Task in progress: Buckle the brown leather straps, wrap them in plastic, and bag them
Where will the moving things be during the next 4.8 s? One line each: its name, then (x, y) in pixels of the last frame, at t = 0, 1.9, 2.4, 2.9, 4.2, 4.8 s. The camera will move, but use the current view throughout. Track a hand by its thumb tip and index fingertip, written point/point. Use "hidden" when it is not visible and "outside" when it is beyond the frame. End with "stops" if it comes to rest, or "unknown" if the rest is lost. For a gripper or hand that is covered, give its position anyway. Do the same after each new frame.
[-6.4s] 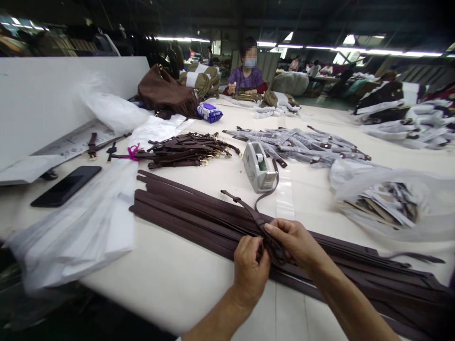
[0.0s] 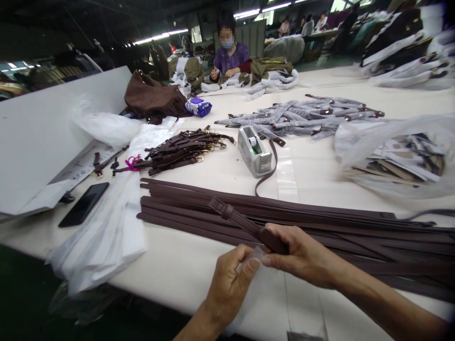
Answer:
brown leather strap with buckle: (256, 230) (285, 244) (295, 250) (304, 256) (278, 283) (268, 281)
translucent white plastic sleeve: (252, 265) (252, 273) (258, 281) (255, 288) (255, 288) (245, 337)
left hand: (257, 259)/(259, 268) (257, 283)/(242, 301) (262, 285)/(250, 302) (259, 278)/(262, 272) (284, 307)/(262, 268) (262, 245)/(253, 219)
right hand: (263, 262)/(276, 257) (307, 257)/(292, 243) unknown

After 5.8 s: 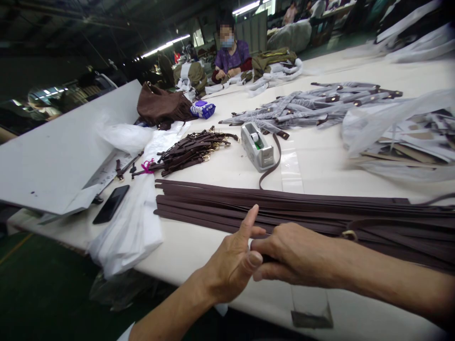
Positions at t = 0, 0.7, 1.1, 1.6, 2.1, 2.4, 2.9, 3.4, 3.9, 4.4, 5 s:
brown leather strap with buckle: (257, 248) (265, 245) (273, 242) (254, 241) (256, 239) (261, 240) (257, 244) (256, 249) (262, 247) (249, 252) (244, 260)
translucent white plastic sleeve: (224, 305) (244, 250) (256, 247) (246, 244) (246, 248) (247, 246) (248, 245) (249, 253) (247, 253) (239, 255) (240, 262)
left hand: (257, 256)/(253, 207) (256, 271)/(242, 211) (267, 250)/(259, 247) (270, 267)/(252, 249) (254, 246)/(253, 240) (262, 263)/(258, 231) (263, 267)/(251, 244) (261, 271)/(257, 249) (265, 272)/(260, 235) (264, 285)/(247, 229) (257, 280)/(248, 243)
right hand: (257, 270)/(259, 265) (275, 248)/(287, 257) (296, 241)/(288, 244) (269, 253)/(261, 250) (260, 248)/(258, 229) (275, 234)/(284, 241) (270, 247)/(269, 250) (270, 255)/(267, 242) (273, 255)/(272, 244) (267, 257)/(264, 257) (260, 254)/(262, 257)

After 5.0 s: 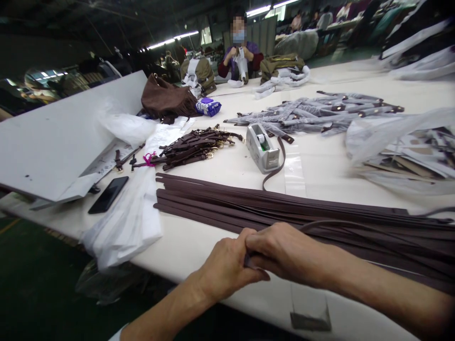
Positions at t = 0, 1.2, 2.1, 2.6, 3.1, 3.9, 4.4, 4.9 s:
brown leather strap with buckle: (250, 258) (151, 217) (96, 301) (113, 249) outside (103, 321) outside (122, 290)
translucent white plastic sleeve: (246, 260) (96, 317) (99, 318) (118, 255) outside (100, 326) outside (135, 294)
left hand: (263, 279)/(254, 242) (154, 256)/(154, 221) (125, 240)/(125, 201) (49, 216)/(111, 211) outside (79, 307)/(115, 327) unknown
right hand: (268, 253)/(269, 256) (166, 216)/(175, 206) (96, 235)/(87, 205) (120, 263)/(129, 274) outside/(123, 297) (148, 275)/(131, 281) (114, 297)/(111, 284) (197, 330)/(205, 260)

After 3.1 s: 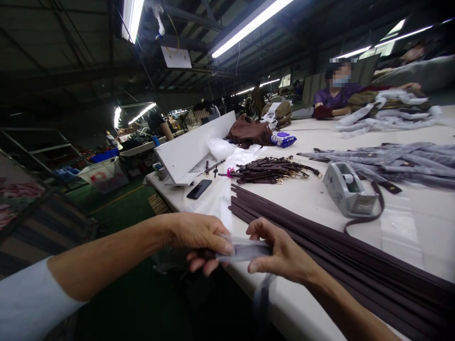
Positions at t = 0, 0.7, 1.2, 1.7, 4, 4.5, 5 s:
brown leather strap with buckle: (242, 251) (234, 250) (242, 260) (261, 235) (241, 186) (269, 136) (286, 201)
translucent white plastic sleeve: (242, 252) (233, 252) (242, 260) (268, 240) (268, 198) (272, 149) (302, 214)
left hand: (240, 256)/(229, 268) (245, 231)/(241, 257) (249, 262)/(262, 281) (245, 239)/(243, 233) (233, 164)/(242, 189) (259, 79)/(298, 89) (298, 201)/(286, 216)
right hand: (246, 272)/(250, 243) (250, 243)/(242, 240) (241, 241)/(237, 234) (327, 265)/(323, 238) (286, 182)/(254, 166) (263, 203)/(265, 193) (444, 221)/(389, 180)

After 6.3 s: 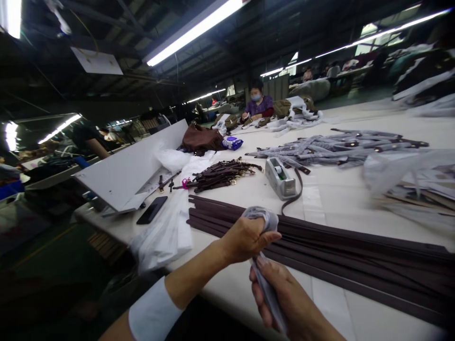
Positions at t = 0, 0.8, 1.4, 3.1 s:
brown leather strap with buckle: (262, 224) (268, 255) (259, 257) hidden
translucent white plastic sleeve: (263, 224) (268, 253) (259, 255) hidden
left hand: (276, 233)/(265, 238) (282, 281)/(280, 273) (275, 288)/(267, 277) unknown
right hand: (258, 256)/(252, 278) (294, 276)/(274, 255) (281, 277)/(271, 271) (289, 187)/(297, 194)

